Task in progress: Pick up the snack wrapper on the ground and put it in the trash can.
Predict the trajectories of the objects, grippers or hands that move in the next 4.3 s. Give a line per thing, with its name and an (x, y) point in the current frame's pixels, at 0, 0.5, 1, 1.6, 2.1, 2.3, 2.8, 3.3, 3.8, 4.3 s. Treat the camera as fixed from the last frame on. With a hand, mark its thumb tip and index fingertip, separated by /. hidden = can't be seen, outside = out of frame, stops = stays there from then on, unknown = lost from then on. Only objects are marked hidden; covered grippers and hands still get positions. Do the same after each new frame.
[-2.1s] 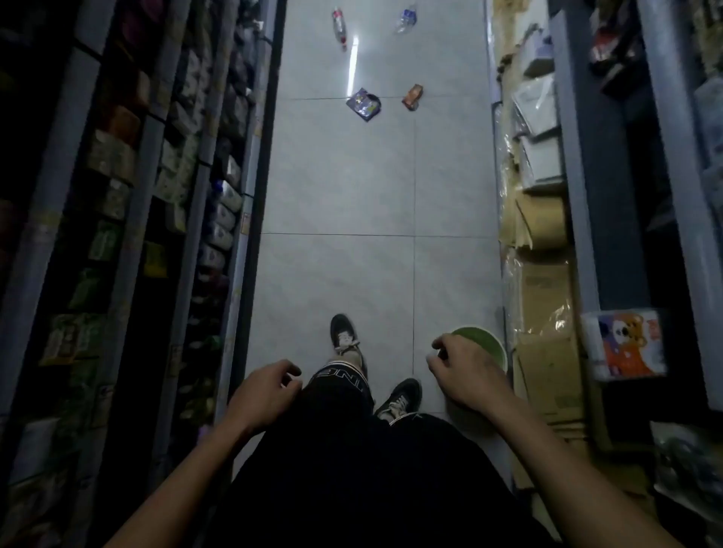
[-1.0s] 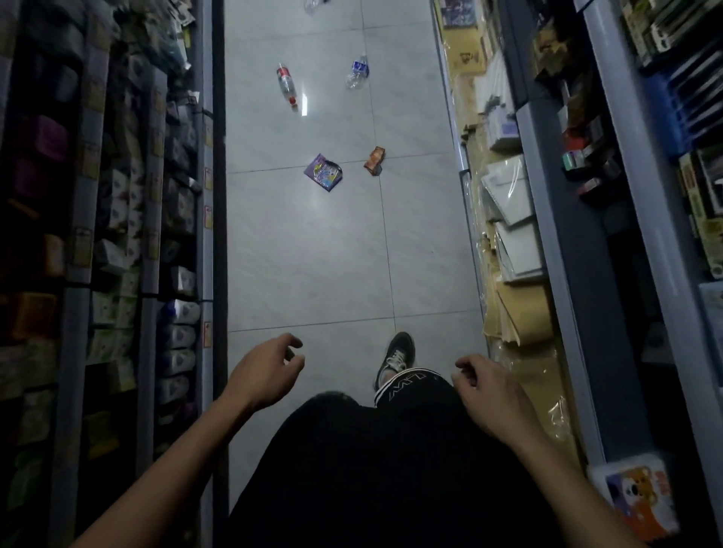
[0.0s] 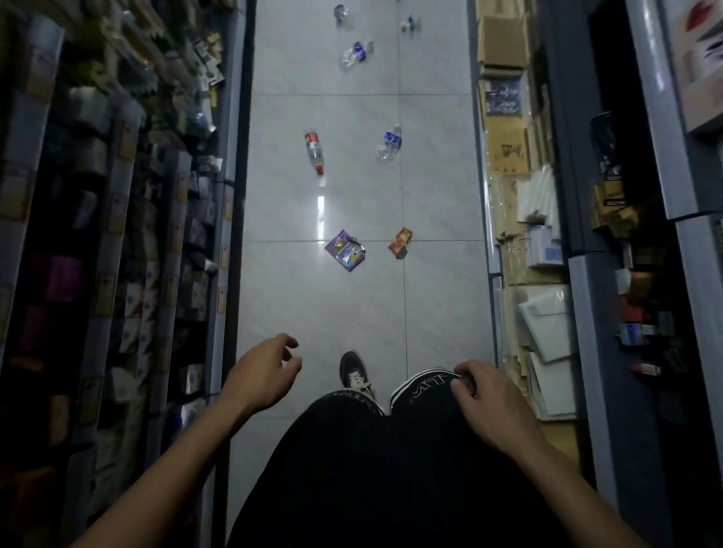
purple snack wrapper: (346, 250) (346, 250) (346, 250) (346, 250) (346, 250) (339, 244) (369, 233) (372, 151) (348, 105) (371, 143)
orange snack wrapper: (401, 242) (401, 242) (401, 242) (401, 242) (401, 242) (397, 239) (395, 227) (398, 151) (395, 104) (427, 201)
left hand: (300, 350)/(298, 337) (338, 247)/(331, 243) (310, 217)/(306, 218) (361, 197)/(358, 197) (367, 242)/(344, 242) (358, 243)/(334, 248) (369, 236)/(353, 231) (372, 156)/(356, 147) (340, 113)/(331, 94) (367, 146)/(366, 130)
right hand: (456, 375)/(457, 370) (486, 251)/(483, 250) (423, 180)/(423, 185) (390, 199)/(390, 199) (382, 242)/(393, 229) (388, 250)/(395, 231) (393, 232)/(394, 222) (397, 156)/(396, 139) (388, 117)/(394, 91) (416, 203)/(443, 186)

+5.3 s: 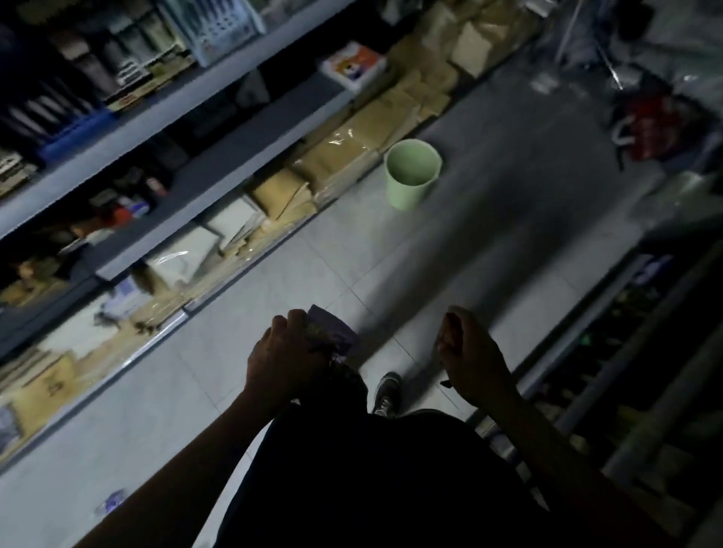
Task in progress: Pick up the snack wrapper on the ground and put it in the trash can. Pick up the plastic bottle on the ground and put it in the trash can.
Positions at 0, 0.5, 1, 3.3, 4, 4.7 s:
purple snack wrapper: (330, 334) (325, 262) (390, 169) (404, 178) (404, 178) hidden
orange snack wrapper: (447, 337) (430, 207) (502, 180) hidden hidden hidden
left hand: (332, 345)/(306, 317) (334, 242)/(307, 229) (406, 124)/(387, 110) (415, 140)/(414, 142) (449, 82)/(434, 95) (542, 187)/(523, 207)
right hand: (439, 346)/(450, 311) (421, 208)/(433, 178) (490, 180)/(512, 159) (429, 136)/(430, 141) (474, 53)/(462, 66) (503, 114)/(482, 127)

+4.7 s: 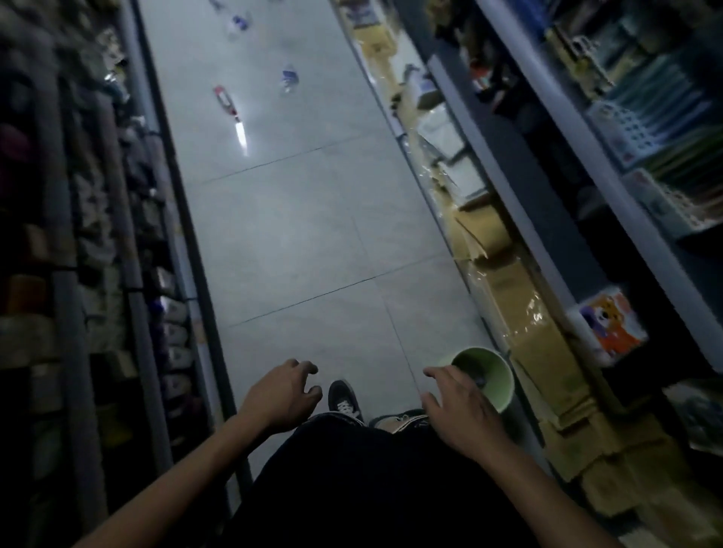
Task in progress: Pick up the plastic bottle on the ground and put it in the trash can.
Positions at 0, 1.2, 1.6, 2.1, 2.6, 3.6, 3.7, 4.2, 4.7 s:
left hand: (317, 383)/(314, 365) (305, 307)/(294, 300) (257, 230)/(250, 230) (259, 107)/(255, 111) (263, 56)/(256, 67) outside outside outside outside
right hand: (424, 389)/(424, 368) (395, 247)/(391, 234) (354, 172)/(353, 164) (380, 111)/(382, 108) (346, 10)/(346, 13) outside outside outside outside

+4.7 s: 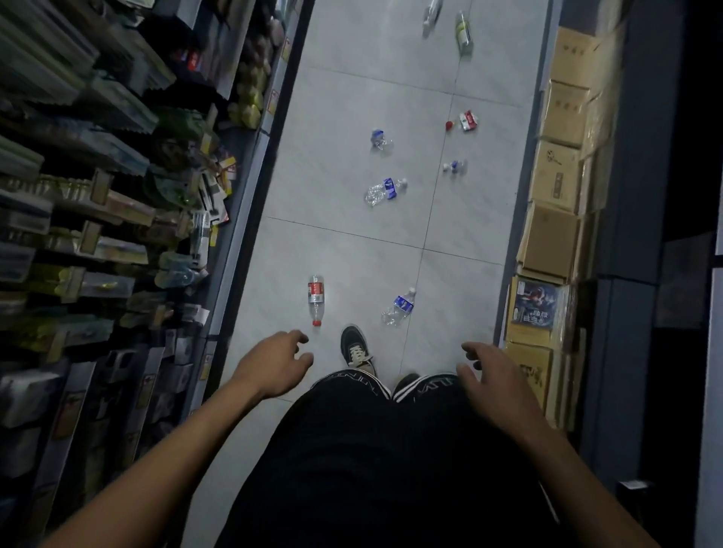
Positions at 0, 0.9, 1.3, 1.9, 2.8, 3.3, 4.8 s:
red-label plastic bottle: (316, 299) (316, 299) (316, 299) (317, 291) (354, 262) (391, 237) outside
blue-label plastic bottle: (400, 307) (400, 307) (398, 304) (369, 306) (406, 262) (479, 254) outside
left hand: (311, 350)/(305, 335) (376, 292)/(374, 292) (368, 301)/(368, 302) (330, 300)/(310, 295) (362, 281)/(338, 262) (397, 265)/(373, 231) outside
right hand: (459, 362)/(463, 342) (407, 317)/(406, 315) (383, 304)/(405, 313) (364, 315)/(377, 307) (411, 279)/(419, 264) (481, 279)/(493, 255) outside

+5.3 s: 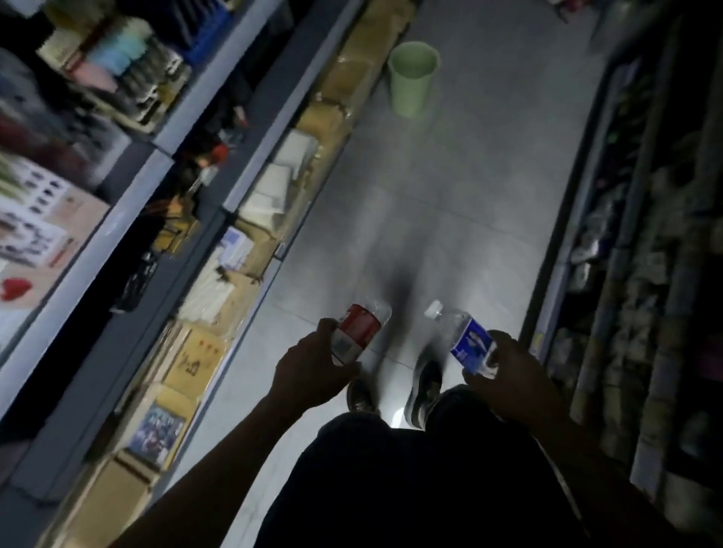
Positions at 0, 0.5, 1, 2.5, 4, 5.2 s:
red-label plastic bottle: (357, 330) (441, 266) (400, 197) outside outside outside
blue-label plastic bottle: (468, 341) (538, 292) (503, 171) outside outside outside
left hand: (366, 360)/(342, 320) (434, 299)/(416, 266) (406, 224)/(379, 204) outside outside outside
right hand: (464, 373)/(481, 342) (521, 322)/(537, 303) (497, 201)/(509, 180) outside outside outside

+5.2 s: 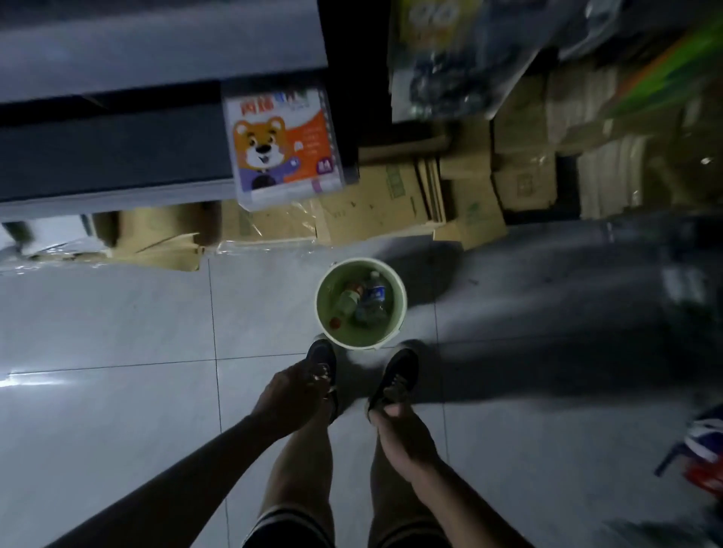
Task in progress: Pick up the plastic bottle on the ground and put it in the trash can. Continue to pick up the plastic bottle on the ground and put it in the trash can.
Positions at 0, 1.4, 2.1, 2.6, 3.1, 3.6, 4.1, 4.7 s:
left hand: (322, 385)/(326, 383) outside outside outside outside outside outside outside
right hand: (371, 410)/(377, 422) outside outside outside outside outside outside outside

